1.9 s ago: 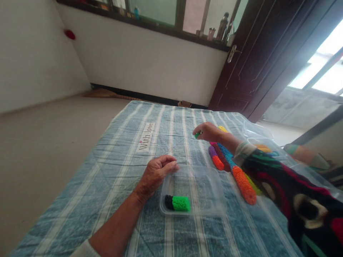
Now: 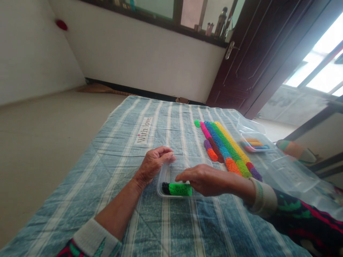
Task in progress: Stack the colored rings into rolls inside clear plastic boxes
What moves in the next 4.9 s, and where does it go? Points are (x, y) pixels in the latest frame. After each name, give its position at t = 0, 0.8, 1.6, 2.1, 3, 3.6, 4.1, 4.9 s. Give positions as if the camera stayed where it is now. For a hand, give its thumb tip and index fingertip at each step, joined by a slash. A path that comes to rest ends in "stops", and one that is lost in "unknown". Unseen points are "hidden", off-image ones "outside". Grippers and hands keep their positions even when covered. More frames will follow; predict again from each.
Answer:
green ring stack: (198, 125) (198, 125) (198, 125) (195, 123) (195, 183) (194, 189) stops
right hand: (192, 182)/(177, 185) (187, 190)/(179, 189) (200, 126)/(199, 126) (198, 127)/(196, 125) (201, 180)/(197, 187) (198, 182)/(191, 189) (198, 183)/(185, 187) (199, 120)/(197, 120)

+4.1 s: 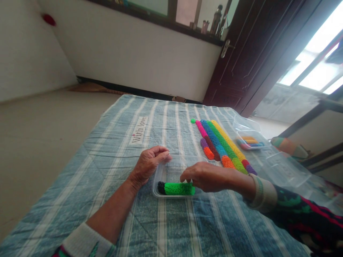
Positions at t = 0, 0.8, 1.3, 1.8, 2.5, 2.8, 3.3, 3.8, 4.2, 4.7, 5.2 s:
green ring stack: (193, 121) (193, 121) (190, 122) (188, 123) (185, 124) (184, 127) (185, 129) (194, 177) (197, 189) stops
right hand: (194, 183)/(182, 187) (195, 119)/(193, 119) (189, 126)/(189, 123) (188, 124)/(188, 123) (187, 129)/(182, 127) (186, 133)/(182, 128) (186, 130)/(181, 129) (197, 179)/(180, 177) (207, 186)/(186, 185) (207, 186)/(181, 182) (203, 185)/(180, 178)

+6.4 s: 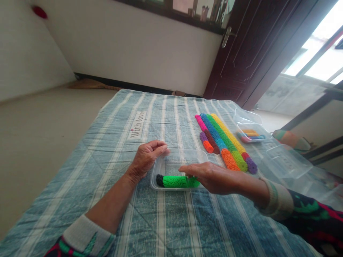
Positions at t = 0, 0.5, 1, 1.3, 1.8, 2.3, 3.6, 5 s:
left hand: (167, 147)/(167, 147) (181, 169)/(178, 178) (186, 181)/(189, 185) (182, 182)/(188, 187) (182, 181)/(191, 186) (184, 182)/(193, 183) (185, 172)/(186, 181) (167, 170)/(166, 182)
right hand: (199, 178)/(178, 173) (200, 177)/(179, 177) (199, 178)/(177, 165) (196, 179)/(177, 165) (189, 178)/(178, 167) (191, 178)/(177, 161) (192, 170)/(177, 167) (226, 169)/(221, 169)

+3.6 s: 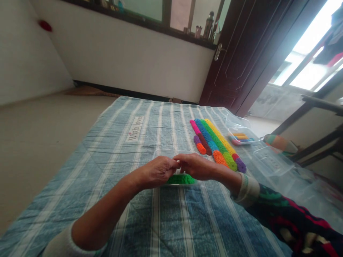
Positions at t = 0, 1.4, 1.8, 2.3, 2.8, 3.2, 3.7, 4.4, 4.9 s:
left hand: (178, 170)/(180, 179) (162, 169)/(161, 180) (172, 169)/(176, 174) (185, 180)/(190, 181) (185, 181)/(190, 187) (184, 179)/(188, 188) (183, 180)/(187, 187) (181, 178)/(189, 186) (180, 178)/(190, 185)
right hand: (186, 169)/(172, 167) (215, 166)/(210, 167) (214, 166)/(211, 167) (206, 174)/(202, 175) (206, 175)/(200, 175) stops

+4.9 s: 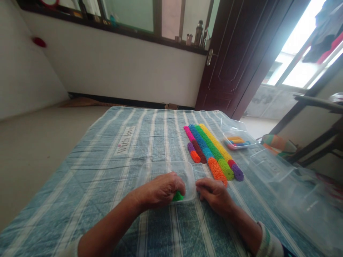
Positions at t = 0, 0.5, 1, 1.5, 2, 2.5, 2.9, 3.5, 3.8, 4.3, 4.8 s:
left hand: (172, 194)/(184, 202) (179, 191)/(189, 197) (182, 190)/(191, 193) (178, 178)/(184, 179) (158, 148)/(160, 147) (149, 152)/(148, 150) (152, 154)/(151, 152) stops

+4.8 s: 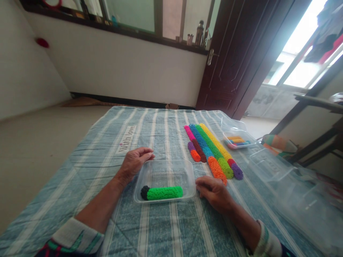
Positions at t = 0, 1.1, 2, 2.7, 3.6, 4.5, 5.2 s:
right hand: (198, 187)/(194, 187) (197, 161)/(192, 153) (199, 160)/(193, 154) (198, 159)/(197, 158) (198, 159)/(192, 155) (195, 160)/(192, 158) (150, 200)/(154, 201)

